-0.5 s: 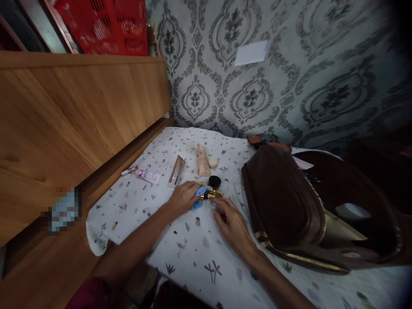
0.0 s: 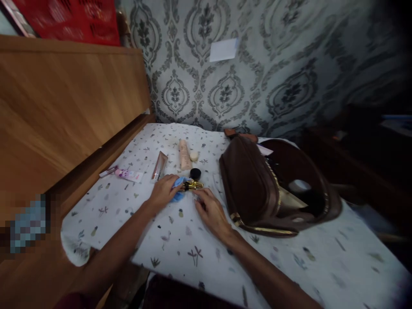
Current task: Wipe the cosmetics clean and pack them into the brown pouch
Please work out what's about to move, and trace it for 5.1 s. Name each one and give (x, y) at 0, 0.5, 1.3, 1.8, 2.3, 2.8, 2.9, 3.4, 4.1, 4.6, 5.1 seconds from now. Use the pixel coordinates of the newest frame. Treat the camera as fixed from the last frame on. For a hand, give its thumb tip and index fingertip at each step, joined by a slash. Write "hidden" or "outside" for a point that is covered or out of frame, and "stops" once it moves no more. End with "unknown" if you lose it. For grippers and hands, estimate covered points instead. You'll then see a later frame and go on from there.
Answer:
blue cleaning cloth: (178, 189) (185, 185) (185, 195) hidden hidden hidden hidden hidden (183, 197) (183, 200) (181, 195)
gold-capped bottle with black collar: (189, 186) (198, 186) (205, 193) (205, 194) (207, 200) (203, 194) (204, 195) (201, 194) stops
left hand: (182, 183)/(181, 185) (191, 190)/(189, 186) (189, 186)/(192, 181) (197, 201)/(201, 188) (201, 204)/(199, 198) (197, 198)/(198, 195) (197, 198)/(198, 195) (196, 197)/(198, 195) (193, 194)/(196, 191) (195, 198)/(196, 192) (186, 201)/(190, 187)
right hand: (198, 201)/(190, 193) (197, 196)/(191, 194) (199, 194)/(197, 186) (213, 184)/(204, 194) (212, 185)/(212, 199) (210, 187)/(206, 189) (211, 188)/(206, 188) (209, 190)/(208, 189) (210, 187)/(209, 193) stops

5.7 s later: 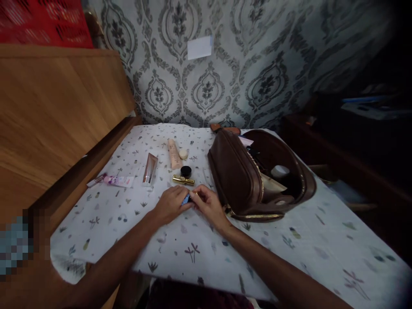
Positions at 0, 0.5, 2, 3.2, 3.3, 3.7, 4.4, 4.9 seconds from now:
blue cleaning cloth: (186, 199) (184, 202) (187, 203) (186, 200) (184, 196) (182, 199) (180, 193) (180, 197)
gold-capped bottle with black collar: (192, 197) (190, 196) (195, 193) (192, 199) (191, 200) (189, 201) (185, 203) (189, 199)
left hand: (195, 203)/(187, 200) (184, 190)/(183, 205) (190, 177)/(186, 186) (187, 184)/(181, 194) (186, 182)/(180, 193) (183, 181)/(178, 193) (180, 176)/(180, 188) (184, 175)/(180, 186)
right hand: (190, 192)/(193, 198) (187, 197)/(186, 194) (187, 196)/(190, 193) (184, 204)/(194, 209) (182, 209)/(188, 202) (189, 204)/(188, 201) (189, 210)/(185, 204) (191, 215)/(185, 196)

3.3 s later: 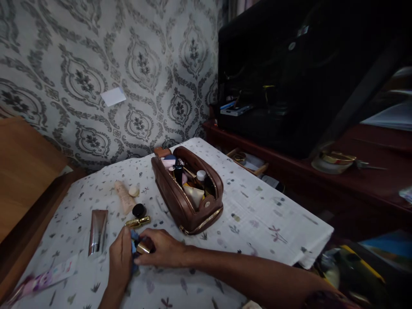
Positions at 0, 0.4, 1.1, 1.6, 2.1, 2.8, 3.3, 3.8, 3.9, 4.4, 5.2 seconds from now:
blue cleaning cloth: (134, 246) (132, 252) (126, 248) (124, 253) (151, 266) (184, 201) (176, 201) (174, 204) (174, 204) stops
gold-capped bottle with black collar: (143, 246) (137, 251) (132, 258) (133, 251) (160, 239) (213, 181) (193, 168) (178, 182) (177, 183) stops
left hand: (129, 230)/(131, 244) (126, 231)/(128, 245) (117, 228)/(129, 238) (120, 227)/(125, 237) (142, 222)/(150, 226) (180, 194)/(186, 181) (175, 210)/(190, 194) (176, 208)/(189, 203) (173, 205)/(188, 203) (173, 206)/(189, 199) (171, 207)/(188, 195)
right hand: (134, 265)/(142, 251) (132, 258)/(141, 249) (131, 268)/(137, 256) (129, 276)/(131, 248) (148, 256)/(146, 240) (220, 180)/(219, 171) (194, 168)/(191, 165) (182, 179)/(183, 183) (178, 181)/(177, 187) (177, 180)/(175, 185) (203, 185)/(198, 190)

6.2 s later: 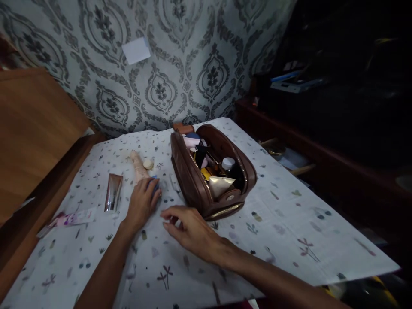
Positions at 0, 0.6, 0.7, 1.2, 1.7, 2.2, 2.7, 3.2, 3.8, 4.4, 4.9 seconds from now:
blue cleaning cloth: (154, 183) (146, 199) (150, 208) (148, 219) (150, 216) (145, 217) (145, 215) (144, 216) (149, 215) (152, 216) (144, 234)
shiny all-gold bottle: hidden (145, 189) (146, 192) (156, 213) (163, 208) (161, 206) (157, 204) (157, 209) (155, 202) (163, 193) (164, 206)
left hand: (158, 189)/(159, 181) (147, 190)/(150, 187) (146, 191)/(151, 187) (150, 195)/(150, 206) (150, 192)/(152, 205) (148, 189)/(150, 201) (149, 190)/(152, 192) (147, 189)/(152, 193) (144, 188)/(157, 189) (161, 201)/(165, 193) (160, 215)/(164, 208)
right hand: (165, 224)/(159, 219) (157, 209)/(159, 194) (152, 212)/(155, 199) (148, 214)/(159, 221) (155, 218)/(162, 210) (159, 214)/(160, 205) (155, 208)/(160, 206) (155, 205)/(159, 215) (150, 214)/(157, 212) (153, 216)/(154, 203) (155, 206)/(160, 206)

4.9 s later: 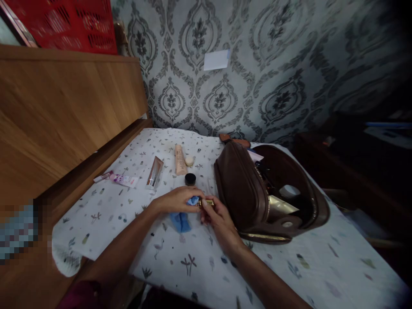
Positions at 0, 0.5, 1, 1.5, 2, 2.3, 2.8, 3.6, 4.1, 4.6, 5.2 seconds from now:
blue cleaning cloth: (183, 218) (183, 219) (183, 219) (185, 217) (187, 218) (190, 217) (194, 220) (262, 202) (252, 202) (248, 204) (248, 203)
shiny all-gold bottle: (205, 203) (203, 203) (200, 202) (206, 202) (207, 203) (205, 202) (207, 203) (406, 252) (379, 223) (328, 186) (286, 183)
left hand: (203, 209)/(205, 204) (201, 187)/(199, 197) (203, 192)/(199, 195) (203, 190)/(200, 195) (202, 189)/(195, 198) (202, 192)/(201, 194) (208, 183)/(204, 190) (271, 208)/(286, 200) (248, 206)/(280, 198) (247, 205)/(269, 199) (251, 204)/(267, 199)
right hand: (203, 199)/(201, 200) (201, 201)/(201, 206) (202, 199)/(203, 208) (203, 201)/(203, 202) (204, 202)/(202, 204) (208, 198)/(203, 202) (203, 210)/(203, 197) (357, 250)/(345, 224) (351, 235)/(355, 215) (325, 195)/(320, 186) (294, 192)/(279, 184)

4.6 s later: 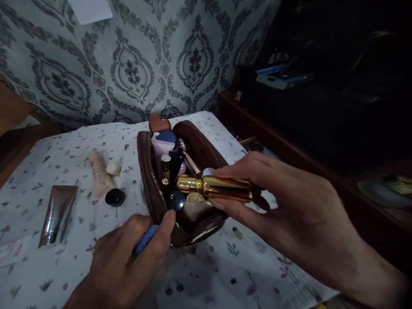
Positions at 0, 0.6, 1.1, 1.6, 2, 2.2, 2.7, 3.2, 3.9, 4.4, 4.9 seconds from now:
shiny all-gold bottle: (213, 186) (185, 184) (173, 178) (173, 177) (169, 182) (168, 181) (171, 182) (171, 182) hidden hidden (172, 185)
right hand: (217, 195)/(211, 181) (198, 188)/(181, 184) (185, 183)/(171, 179) (183, 181)/(171, 179) (179, 184)/(169, 186) (180, 184)/(172, 188) (186, 169)/(174, 165) (174, 164)/(165, 164) (170, 190)/(165, 194) (174, 194)/(171, 200) (180, 200)/(175, 201)

